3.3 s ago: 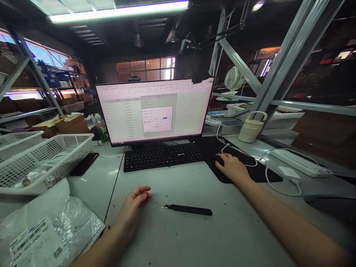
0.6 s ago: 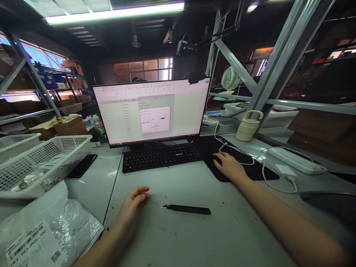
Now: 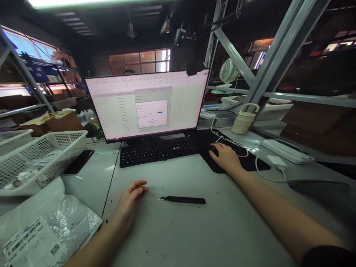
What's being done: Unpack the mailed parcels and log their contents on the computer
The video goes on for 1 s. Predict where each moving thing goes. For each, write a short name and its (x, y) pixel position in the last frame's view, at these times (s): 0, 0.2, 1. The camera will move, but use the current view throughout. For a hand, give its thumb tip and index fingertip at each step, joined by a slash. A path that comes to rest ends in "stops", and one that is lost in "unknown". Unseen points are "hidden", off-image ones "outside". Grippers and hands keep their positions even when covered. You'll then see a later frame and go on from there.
right hand: (210, 150)/(210, 145) (194, 150)/(187, 145) (171, 145)/(166, 141)

